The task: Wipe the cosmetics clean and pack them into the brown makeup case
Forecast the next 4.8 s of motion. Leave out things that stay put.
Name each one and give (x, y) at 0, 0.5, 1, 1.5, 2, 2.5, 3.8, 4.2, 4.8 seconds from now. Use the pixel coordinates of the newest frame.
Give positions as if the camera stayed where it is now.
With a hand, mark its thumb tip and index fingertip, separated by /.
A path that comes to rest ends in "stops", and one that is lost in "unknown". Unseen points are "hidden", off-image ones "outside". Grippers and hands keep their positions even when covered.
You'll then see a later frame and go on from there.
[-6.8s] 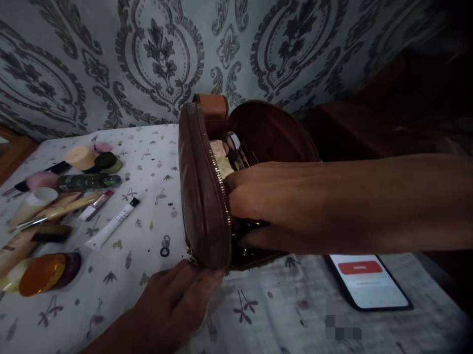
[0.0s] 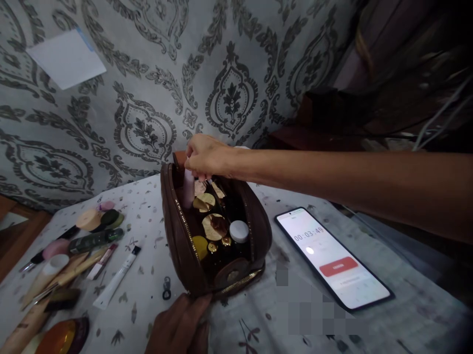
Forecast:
green bottle: (96, 241) (96, 241) (96, 241) (97, 239) (73, 241) (102, 342) outside outside outside
pale pink tube: (188, 188) (190, 191) (182, 179) stops
left hand: (195, 320)/(207, 295) (196, 320)/(206, 296) (182, 324)/(195, 301) (88, 245)/(94, 233) (79, 252)/(80, 238) outside outside/(65, 331) unknown
right hand: (189, 171)/(188, 172) (194, 176)/(196, 185) (188, 169)/(194, 161) (161, 330)/(182, 344) outside outside/(113, 323) outside outside outside

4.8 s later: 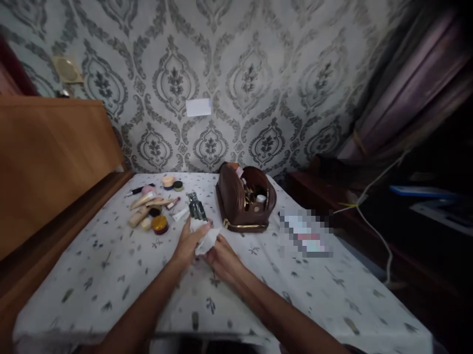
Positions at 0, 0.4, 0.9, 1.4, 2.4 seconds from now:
green bottle: (197, 211) (191, 244) (197, 217) (211, 233) (265, 208)
white wipe: (205, 238) (190, 232) (198, 246) (204, 250) (231, 244)
left hand: (210, 223)/(204, 217) (184, 209)/(188, 211) (205, 223)/(201, 216) (208, 216)/(208, 231) (235, 211)/(232, 216)
right hand: (202, 236)/(202, 231) (194, 253)/(189, 240) (202, 235)/(200, 237) (212, 215)/(213, 215) (291, 202)/(285, 195)

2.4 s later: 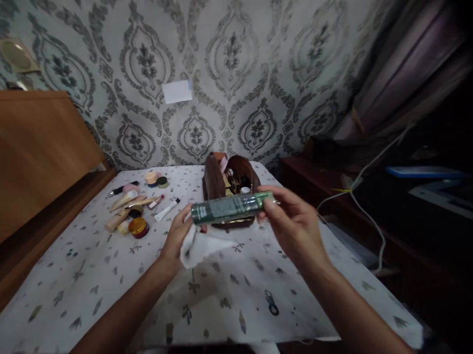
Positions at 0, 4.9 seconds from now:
green bottle: (231, 207) (226, 174)

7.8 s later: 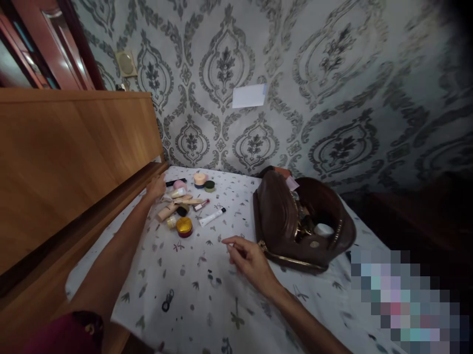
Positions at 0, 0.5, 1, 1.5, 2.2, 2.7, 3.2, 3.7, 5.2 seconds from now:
black tube with silver cap: hidden (165, 174) (222, 234) (202, 268) (230, 249) (231, 248) (216, 228) (216, 259) (212, 259)
white wipe: hidden hidden (199, 235) (222, 262) (213, 272) (230, 266) (218, 256) (207, 267) (204, 262)
right hand: (228, 246)/(220, 245) (226, 248)/(223, 249) (243, 235)/(238, 244) (228, 253)/(224, 259) (247, 246)/(242, 253) (242, 249)/(240, 262) (224, 270)/(215, 260) (219, 279)/(221, 280) (219, 271)/(213, 277)

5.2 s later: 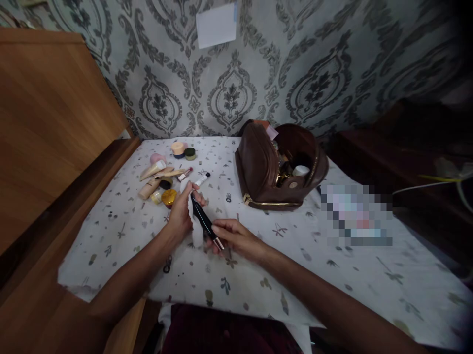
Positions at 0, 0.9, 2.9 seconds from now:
black tube with silver cap: (205, 221) (209, 216) (284, 202)
white wipe: (196, 226) (200, 210) hidden
left hand: (190, 178)/(195, 188) (201, 185)/(206, 192) unknown
right hand: (210, 229)/(207, 236) (210, 228)/(211, 225) (307, 215)/(300, 199)

